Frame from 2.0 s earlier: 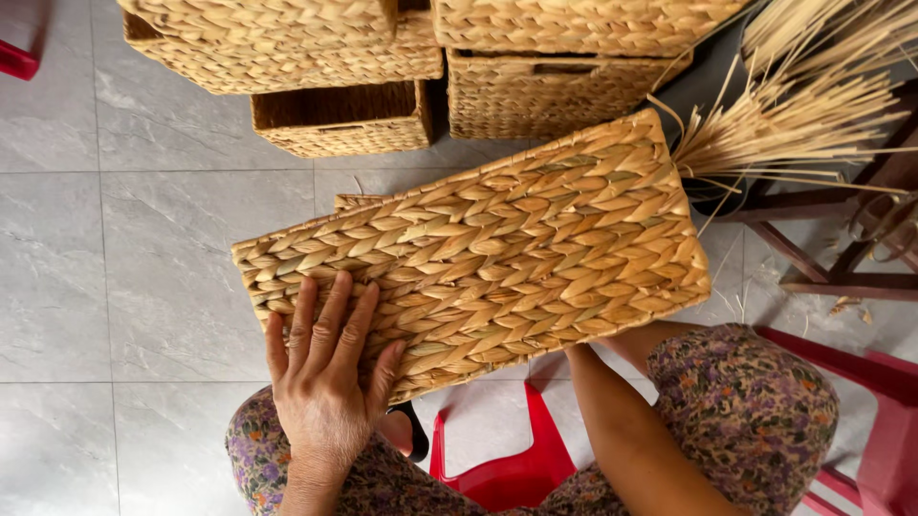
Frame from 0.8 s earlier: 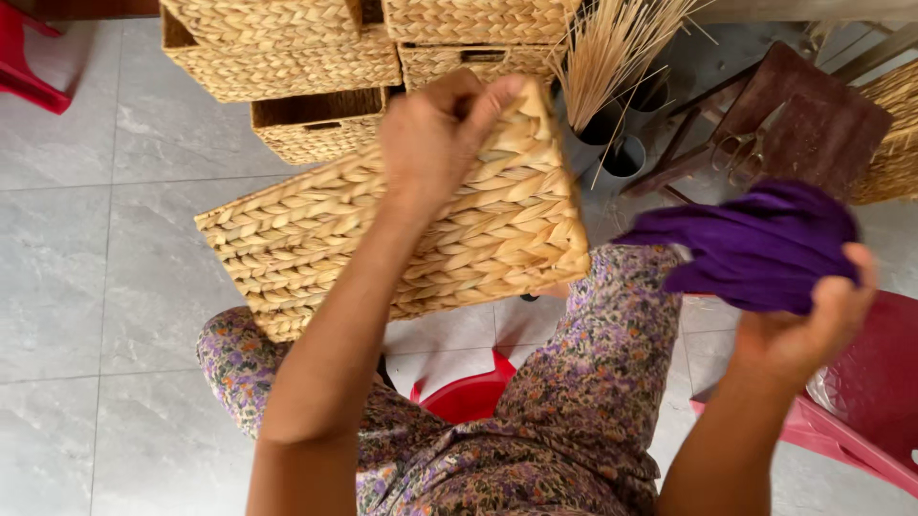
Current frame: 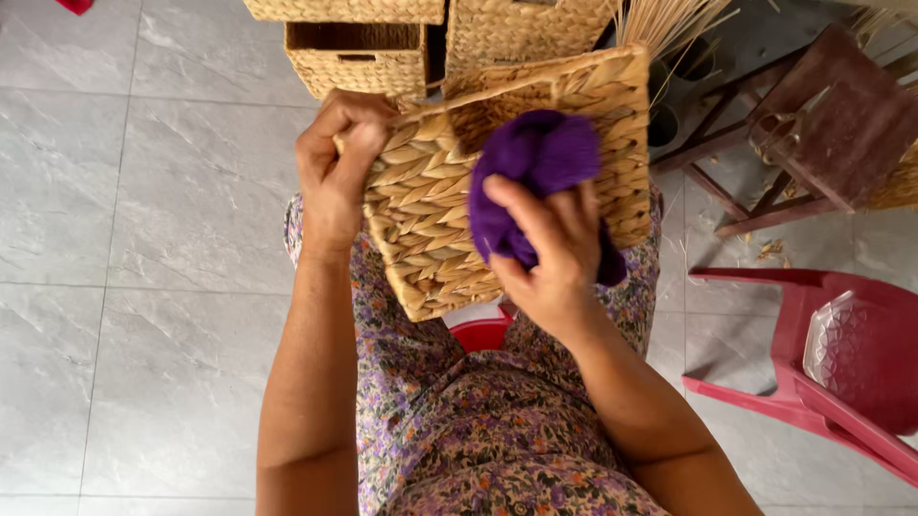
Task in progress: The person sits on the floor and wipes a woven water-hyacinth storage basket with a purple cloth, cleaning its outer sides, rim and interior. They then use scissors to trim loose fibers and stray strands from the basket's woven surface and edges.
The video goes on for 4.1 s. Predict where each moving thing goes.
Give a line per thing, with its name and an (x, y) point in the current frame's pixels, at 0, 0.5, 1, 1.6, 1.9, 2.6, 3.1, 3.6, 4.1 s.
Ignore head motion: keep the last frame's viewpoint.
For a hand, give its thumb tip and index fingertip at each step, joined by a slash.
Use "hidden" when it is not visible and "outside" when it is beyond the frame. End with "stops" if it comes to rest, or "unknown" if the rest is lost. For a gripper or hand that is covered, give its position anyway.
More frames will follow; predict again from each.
woven water-hyacinth basket: (502, 179) (479, 182) (483, 167) (488, 166) (490, 170) (452, 198) (437, 220) (433, 213) (450, 194)
purple cloth: (534, 183) (595, 164) (375, 278) (623, 153) (346, 254) (646, 102) (554, 122) stops
metal scissors: (782, 126) (782, 126) (782, 126) (782, 126) (782, 126) (782, 126) (782, 126) (783, 140) (765, 184)
left hand: (371, 127)/(383, 137) (356, 122)/(365, 146) (337, 113)/(343, 148) (354, 116)/(362, 144) (345, 134)/(348, 165) (289, 156)/(297, 187) (263, 191)/(279, 221) (261, 200)/(276, 224) (287, 161)/(298, 191)
right hand: (476, 233)/(493, 181) (544, 201)/(536, 183) (378, 322)/(342, 308) (581, 201)/(589, 158) (350, 312)/(304, 284) (634, 110)/(677, 57) (688, 99)/(689, 84) (755, 136)/(781, 131) (756, 160)/(759, 156)

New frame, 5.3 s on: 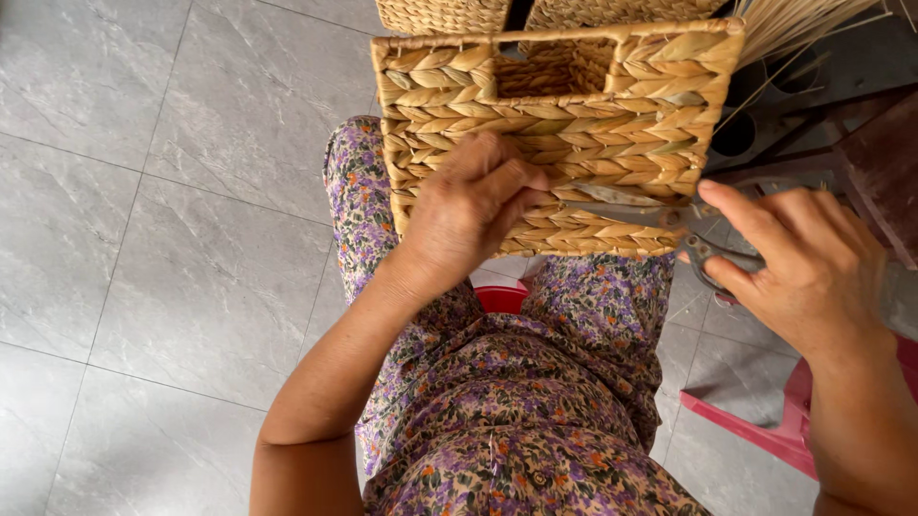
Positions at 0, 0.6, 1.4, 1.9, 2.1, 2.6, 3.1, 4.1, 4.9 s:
woven water-hyacinth basket: (552, 143) (550, 141) (535, 148) (488, 149) (474, 156) (464, 170) (496, 162) (534, 146) (553, 143)
purple cloth: (638, 94) (638, 94) (638, 94) (638, 94) (638, 94) (638, 94) (619, 60) (578, 167) (711, 191)
metal scissors: (671, 218) (615, 224) (815, 201) (865, 189) (873, 178) (871, 148) (861, 161) stops
left hand: (545, 197)/(540, 180) (539, 190)/(536, 176) (403, 229)/(380, 184) (402, 234)/(354, 175) (384, 243)/(335, 188) (379, 262)/(327, 211) (400, 251)/(360, 201) (408, 196)/(380, 133) (425, 188)/(400, 125)
right hand: (711, 256)/(710, 191) (653, 272)/(639, 200) (758, 227)/(810, 191) (851, 177)/(879, 166) (869, 165)/(890, 164) (869, 146)/(893, 125) (594, 114)/(600, 84) (543, 229)/(543, 186) (700, 205)/(698, 174)

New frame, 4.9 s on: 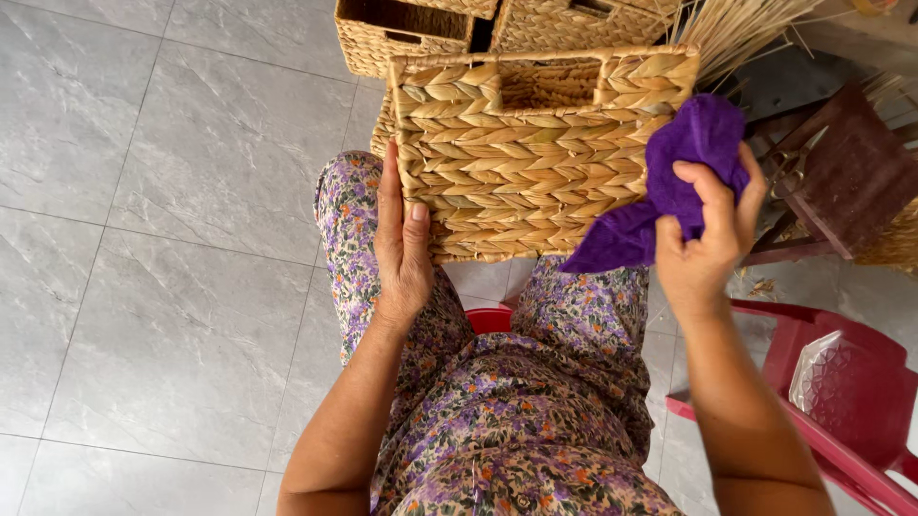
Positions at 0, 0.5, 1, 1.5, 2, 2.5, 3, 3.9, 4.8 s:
woven water-hyacinth basket: (534, 155) (525, 147) (539, 156) (533, 144) (530, 140) (530, 129) (517, 129) (490, 114) (525, 171)
purple cloth: (686, 175) (440, 203) (653, 209) (488, 233) (585, 202) (600, 207) (659, 227) (742, 151) (714, 179)
left hand: (418, 202)/(388, 146) (406, 208)/(377, 151) (415, 207)/(389, 150) (406, 213)/(377, 155) (409, 196)/(382, 140) (415, 199)/(385, 141) (487, 82)/outside (234, 67)/(271, 100) (336, 59)/(350, 32)
right hand: (668, 205)/(664, 175) (423, 272)/(407, 240) (627, 238)/(628, 220) (473, 282)/(468, 256) (531, 263)/(532, 243) (587, 242)/(583, 228) (662, 231)/(683, 181) (778, 144)/(778, 104) (748, 181)/(762, 152)

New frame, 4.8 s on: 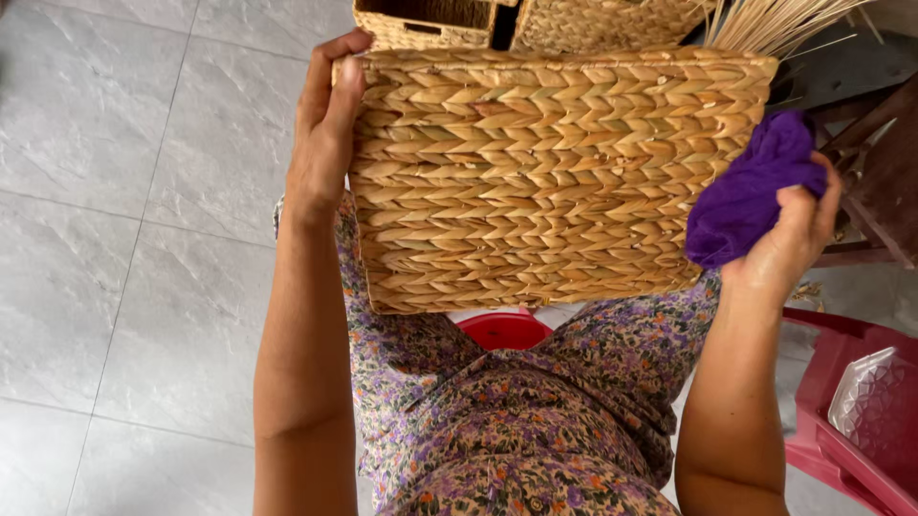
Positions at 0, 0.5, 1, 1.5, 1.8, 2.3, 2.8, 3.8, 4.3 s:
woven water-hyacinth basket: (545, 179) (553, 175) (541, 179) (554, 179) (540, 181) (536, 183) (532, 183) (525, 181) (520, 182)
purple cloth: (753, 193) (426, 136) (712, 158) (416, 210) (687, 220) (500, 252) (555, 271) (627, 175) (561, 133)
left hand: (346, 71)/(362, 38) (351, 68)/(371, 57) (345, 74)/(374, 62) (347, 67)/(376, 57) (347, 69)/(374, 60) (345, 68)/(370, 53) (344, 66)/(370, 53) (341, 65)/(364, 49) (329, 63)/(362, 48)
right hand: (793, 188)/(812, 155) (422, 189)/(403, 150) (703, 171)/(727, 131) (434, 261)/(419, 230) (672, 232)/(686, 196) (492, 281)/(498, 263) (547, 281)/(565, 263) (628, 179)/(639, 156) (523, 163)/(535, 140)

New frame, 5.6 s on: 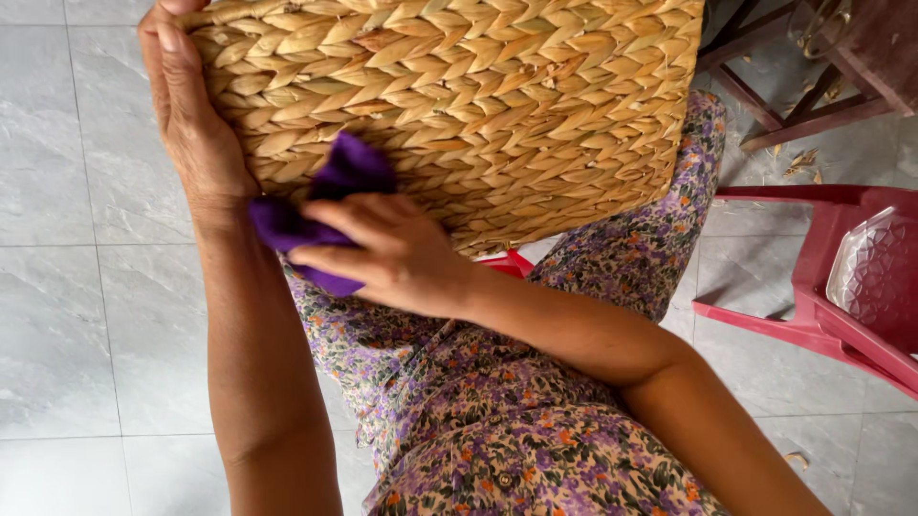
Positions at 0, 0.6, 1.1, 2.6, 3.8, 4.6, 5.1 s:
woven water-hyacinth basket: (452, 122) (457, 113) (464, 97) (452, 120) (444, 117) (448, 116) (439, 120)
purple cloth: (327, 215) (594, 148) (355, 224) (631, 54) (642, 11) (389, 57) (579, 61)
left hand: (160, 30)/(206, 14) (174, 35)/(208, 1) (152, 33)/outside (156, 37)/outside (157, 34)/(213, 1) stops
right hand: (340, 276)/(303, 252) (573, 181)/(574, 153) (370, 265)/(343, 241) (603, 92)/(679, 8) (650, 4)/outside (392, 102)/(366, 61) (552, 102)/(555, 74)

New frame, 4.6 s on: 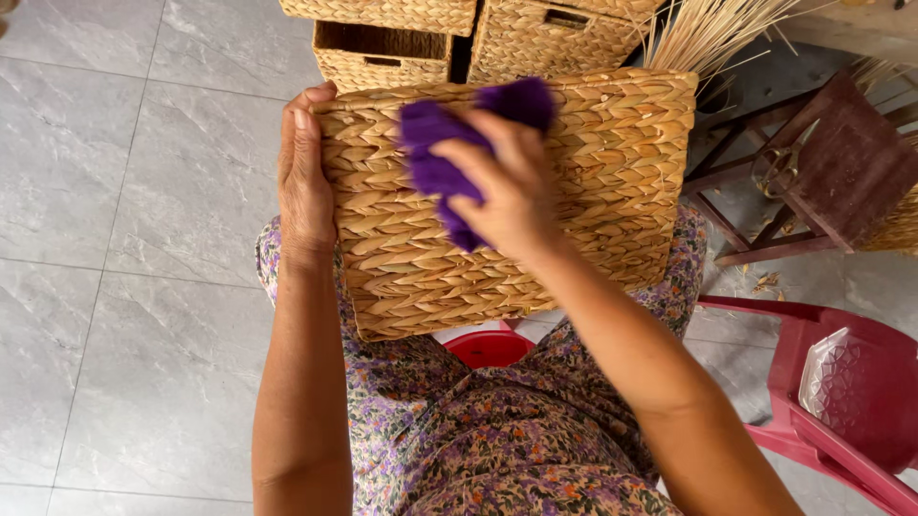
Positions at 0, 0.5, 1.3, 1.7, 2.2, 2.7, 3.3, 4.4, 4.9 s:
purple cloth: (459, 151) (604, 176) (613, 252) (499, 279) (554, 256) (496, 189) (662, 148) (679, 163) (681, 179)
left hand: (297, 114)/(334, 95) (305, 113)/(337, 94) (300, 117)/(328, 94) (295, 112)/(324, 89) (292, 113)/(320, 93) (294, 112)/(322, 90) (305, 112)/(332, 92) (308, 106)/(339, 88) (337, 109)/(369, 126)
right hand: (451, 184)/(444, 150) (578, 204)/(584, 183) (592, 285)/(598, 260) (463, 327)/(471, 303) (551, 260)/(560, 240) (454, 230)/(455, 197) (648, 150)/(671, 108) (701, 141)/(709, 125) (711, 164)/(713, 155)

